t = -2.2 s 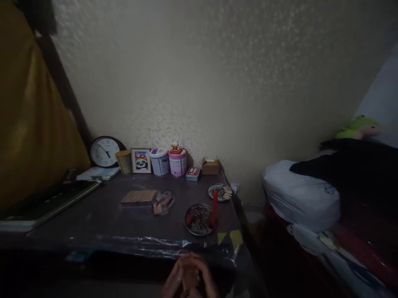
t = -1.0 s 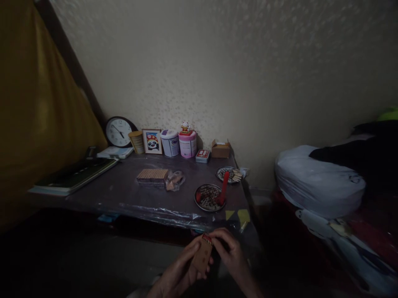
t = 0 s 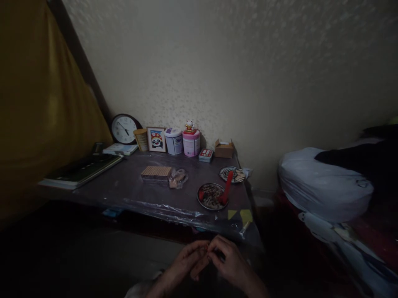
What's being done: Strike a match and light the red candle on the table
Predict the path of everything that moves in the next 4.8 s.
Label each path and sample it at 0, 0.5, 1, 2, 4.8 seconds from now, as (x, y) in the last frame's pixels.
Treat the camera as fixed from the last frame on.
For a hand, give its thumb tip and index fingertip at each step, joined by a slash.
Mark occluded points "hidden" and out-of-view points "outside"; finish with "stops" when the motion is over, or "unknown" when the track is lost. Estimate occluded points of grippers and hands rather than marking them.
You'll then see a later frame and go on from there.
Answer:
right hand: (212, 252)/(209, 255) (211, 254)/(207, 257) (212, 256)/(209, 259) (214, 259)/(209, 263) (221, 232)/(223, 219)

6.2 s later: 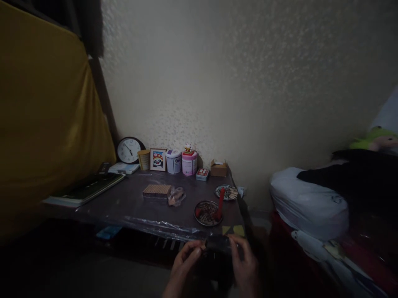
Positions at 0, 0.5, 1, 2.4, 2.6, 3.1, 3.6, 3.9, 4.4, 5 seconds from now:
small brown matchbox: (202, 248) (206, 249) (204, 250) (207, 256) (208, 256) (208, 254) (208, 250) stops
wooden matchstick: (228, 237) (216, 244) (231, 238) (214, 250) (214, 250) (215, 249) (216, 249) (230, 239) (217, 247) (229, 239)
left hand: (201, 250)/(202, 247) (203, 251)/(204, 247) (202, 250)/(203, 247) (202, 255)/(204, 249) (203, 258)/(206, 248) (204, 260)/(206, 248) (204, 253)/(207, 246) stops
right hand: (233, 241)/(230, 241) (223, 256)/(220, 256) (236, 240)/(233, 241) (220, 257)/(216, 252) (221, 256)/(217, 253) (223, 256)/(219, 254) (222, 258)/(217, 253) (236, 242)/(233, 242) (224, 254)/(221, 254) (235, 244)/(230, 243)

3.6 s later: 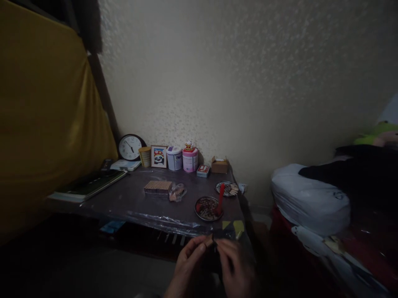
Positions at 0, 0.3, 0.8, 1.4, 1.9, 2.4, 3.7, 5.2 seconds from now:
small brown matchbox: (208, 243) (205, 244) (208, 243) (206, 244) (196, 241) (177, 241) (189, 213) (194, 219)
wooden matchstick: (215, 242) (230, 233) (217, 239) (229, 232) (228, 230) (233, 223) (236, 203) (231, 185)
left hand: (204, 245)/(207, 239) (201, 243)/(205, 239) (204, 244)/(208, 239) (202, 243)/(205, 240) (190, 241)/(194, 237) (172, 240)/(175, 237) (185, 210)/(188, 208) (190, 216)/(195, 213)
right hand: (222, 250)/(217, 245) (236, 235)/(233, 235) (224, 246)/(221, 246) (234, 237)/(230, 236) (234, 236)/(231, 234) (238, 228)/(233, 229) (244, 204)/(241, 205) (237, 187)/(238, 188)

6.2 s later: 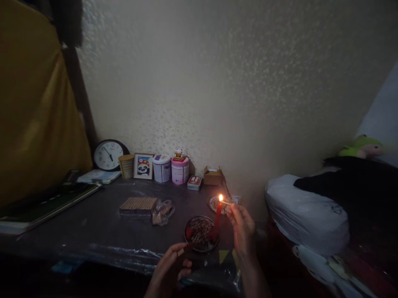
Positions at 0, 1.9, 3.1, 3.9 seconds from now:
wooden matchstick: (226, 203) (254, 213) (254, 221) (261, 222)
right hand: (233, 206)/(232, 208) (261, 218)/(261, 220) (264, 225)/(264, 227) (269, 226)/(269, 227)

